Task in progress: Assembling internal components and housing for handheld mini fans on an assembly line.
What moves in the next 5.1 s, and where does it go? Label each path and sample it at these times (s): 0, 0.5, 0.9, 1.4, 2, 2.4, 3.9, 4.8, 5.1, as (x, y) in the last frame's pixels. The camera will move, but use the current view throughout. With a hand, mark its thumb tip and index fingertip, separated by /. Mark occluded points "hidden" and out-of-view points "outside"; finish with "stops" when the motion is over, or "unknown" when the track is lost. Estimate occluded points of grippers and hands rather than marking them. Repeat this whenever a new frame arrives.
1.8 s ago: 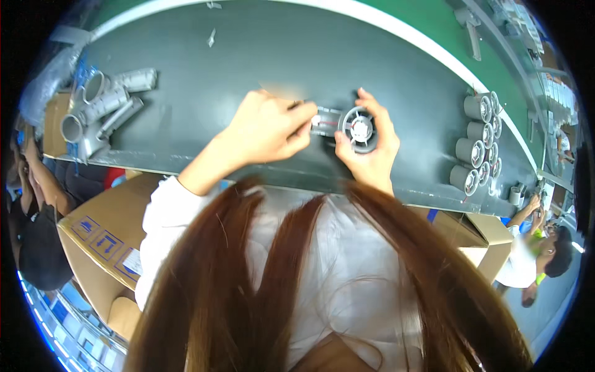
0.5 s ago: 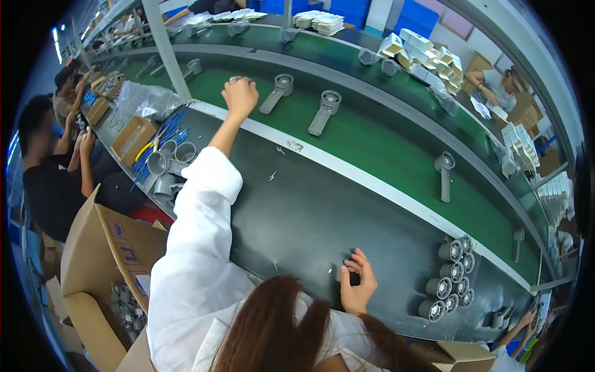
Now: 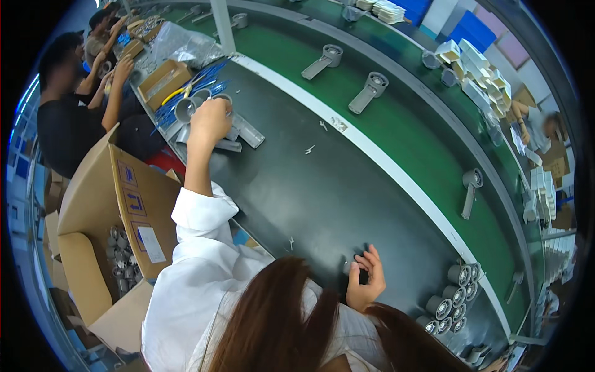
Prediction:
gray fan housing with handle: (190, 114) (199, 116) (197, 115) (287, 123) (381, 245) (384, 262) (379, 205) (361, 232) (355, 240)
round gray fan motor with red wire: (427, 325) (427, 325) (427, 325) (427, 325) (427, 325) (427, 325) (430, 330) (404, 289) (400, 292)
left hand: (225, 119)/(228, 110) (221, 132)/(232, 122) (219, 122)/(229, 112) (255, 129)/(257, 125) (351, 210)/(361, 208) (355, 228)/(368, 219) (366, 213)/(380, 218) (365, 234)/(361, 234) (353, 242)/(338, 230)
right hand: (355, 265)/(365, 253) (362, 266)/(370, 257) (363, 266)/(371, 257) (359, 265)/(370, 253) (377, 264)/(430, 237) (409, 272)/(402, 248) (427, 324)/(449, 322) (380, 300)/(413, 279) (392, 315)/(412, 293)

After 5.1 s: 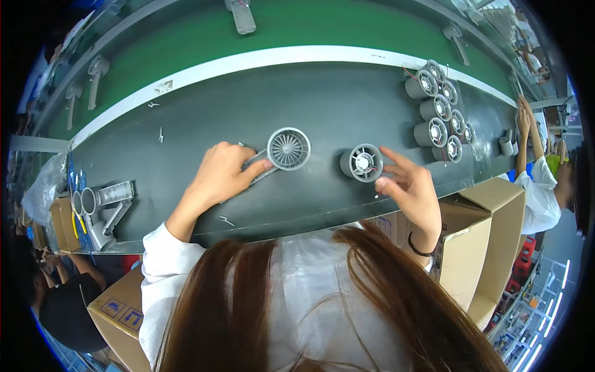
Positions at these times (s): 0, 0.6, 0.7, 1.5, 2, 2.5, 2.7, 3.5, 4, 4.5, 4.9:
gray fan housing with handle: (271, 159) (278, 158) (289, 137) stops
round gray fan motor with red wire: (363, 163) (358, 163) (355, 168) (336, 177) (328, 180) (311, 163) (316, 163) (326, 174) (321, 174) (311, 166) (336, 141)
left hand: (270, 163)/(250, 167) (270, 158)/(256, 153) (265, 148)/(253, 145) (302, 197)/(295, 186) (285, 181)/(279, 188) (265, 171)/(264, 181) (266, 168)/(266, 178) (272, 170)/(263, 184) (278, 178)/(263, 196) (280, 168)/(273, 170) (267, 167)/(247, 147)
right hand: (384, 186)/(382, 148) (352, 180)/(357, 145) (340, 183)/(357, 148) (301, 189)/(354, 143) (298, 203)/(340, 162) (291, 178)/(295, 148) (295, 179)/(298, 154) (299, 190)/(318, 170) (300, 181)/(310, 169) (302, 170)/(300, 161) (337, 150)/(327, 138)

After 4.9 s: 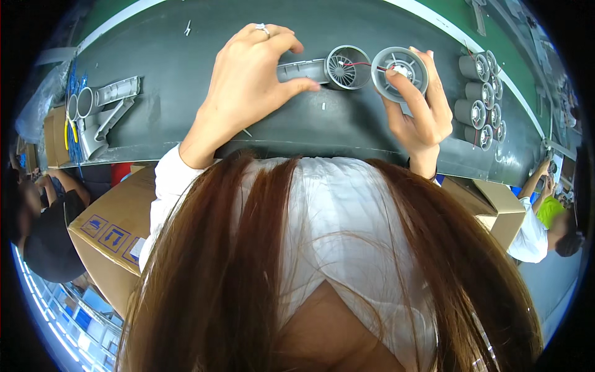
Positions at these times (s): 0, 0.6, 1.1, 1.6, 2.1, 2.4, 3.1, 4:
gray fan housing with handle: (325, 71) (326, 70) (320, 69) (325, 72) (320, 75) (322, 76) (322, 74) (319, 90)
round gray fan motor with red wire: (399, 73) (360, 70) (348, 69) (348, 51) (349, 57) (348, 59) (347, 69) (347, 115)
left hand: (310, 78)/(294, 50) (320, 84)/(312, 64) (320, 79)/(314, 73) (309, 70)/(309, 65) (311, 71)/(307, 66) (311, 73)/(309, 65) (311, 79)/(305, 70) (304, 113)/(298, 106)
right hand: (390, 85)/(390, 67) (369, 79)/(359, 70) (357, 78)/(347, 69) (338, 73)/(347, 49) (351, 77)/(356, 62) (351, 78)/(356, 63) (347, 95)/(352, 77) (327, 136)/(350, 122)

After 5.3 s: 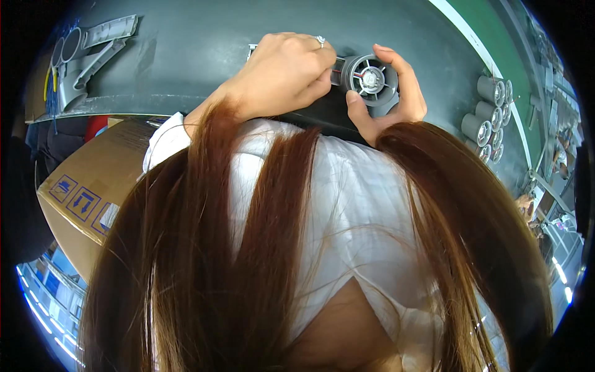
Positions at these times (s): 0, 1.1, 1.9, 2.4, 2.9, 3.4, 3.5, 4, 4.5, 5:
gray fan housing with handle: (337, 73) (328, 71) (321, 67) (336, 80) (549, 126) hidden hidden hidden hidden hidden
gray fan housing with handle: (91, 37) (91, 37) (91, 37) (91, 37) (91, 37) (91, 37) (91, 37) (91, 37) (104, 30) outside
round gray fan motor with red wire: (370, 80) (359, 78) (357, 77) (398, 101) (489, 23) hidden hidden hidden hidden hidden
left hand: (325, 72)/(320, 64) (305, 66)/(302, 62) (300, 65)/(294, 61) (315, 63)/(299, 77) outside unknown
right hand: (355, 89)/(379, 49) (342, 89)/(363, 52) (337, 85)/(365, 51) (360, 94)/(374, 50) (353, 76)/(349, 58) (349, 68)/(350, 57) (351, 68)/(352, 57) (359, 75)/(359, 61) (377, 77)/(373, 66) (405, 83)/(405, 73)

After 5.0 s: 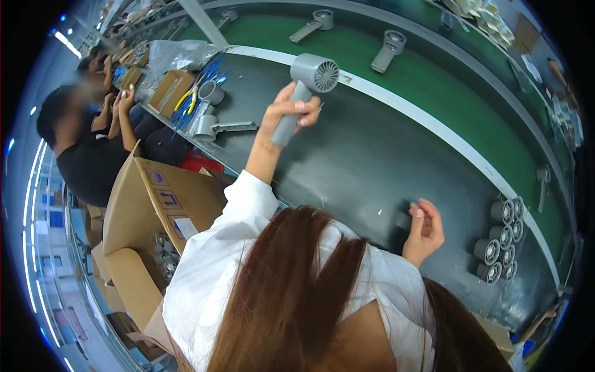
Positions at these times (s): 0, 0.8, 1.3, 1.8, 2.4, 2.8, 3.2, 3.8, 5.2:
gray fan housing with handle: (302, 91) (335, 143) (381, 140) (382, 174) (388, 199) (395, 200) stops
round gray fan motor with red wire: (487, 250) (490, 247) (478, 235) (441, 221) (449, 225) (439, 218) (425, 216) stops
left hand: (304, 108)/(317, 86) (326, 176)/(350, 164) (376, 144)/(389, 134) (375, 195)/(400, 166) (360, 213)/(412, 177) (381, 210)/(415, 181) (399, 205)/(399, 201) (393, 194)/(381, 207) (381, 199)/(392, 170)
right hand: (422, 211)/(423, 203) (486, 232)/(508, 230) (467, 225)/(491, 223) (444, 231)/(460, 206) (438, 233)/(461, 202) (431, 226)/(447, 194) (413, 220)/(437, 190) (403, 220)/(424, 208) (405, 218)/(418, 213)

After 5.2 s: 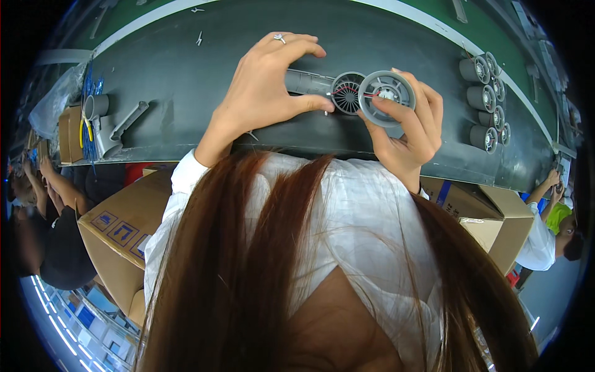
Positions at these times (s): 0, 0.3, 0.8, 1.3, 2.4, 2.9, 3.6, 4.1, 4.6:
gray fan housing with handle: (330, 89) (333, 90) (342, 92) (348, 99) (344, 97) (344, 99) (342, 103) (350, 95) (355, 117)
round gray fan motor with red wire: (387, 98) (386, 93) (393, 98) (377, 98) (373, 88) (371, 91) (373, 85) (382, 89) (383, 108)
left hand: (321, 98)/(318, 59) (313, 101)/(318, 74) (324, 101)/(320, 80) (348, 113)/(347, 94) (339, 99)/(335, 93) (339, 102)/(336, 93) (343, 104)/(336, 98) (341, 100)/(337, 95) (347, 120)/(342, 109)
right hand: (363, 109)/(377, 98) (373, 107)/(378, 96) (385, 111)/(387, 99) (371, 112)/(373, 101) (349, 107)/(368, 92) (362, 119)/(375, 103) (367, 104)/(379, 87) (380, 113)/(386, 97) (373, 132)/(389, 111)

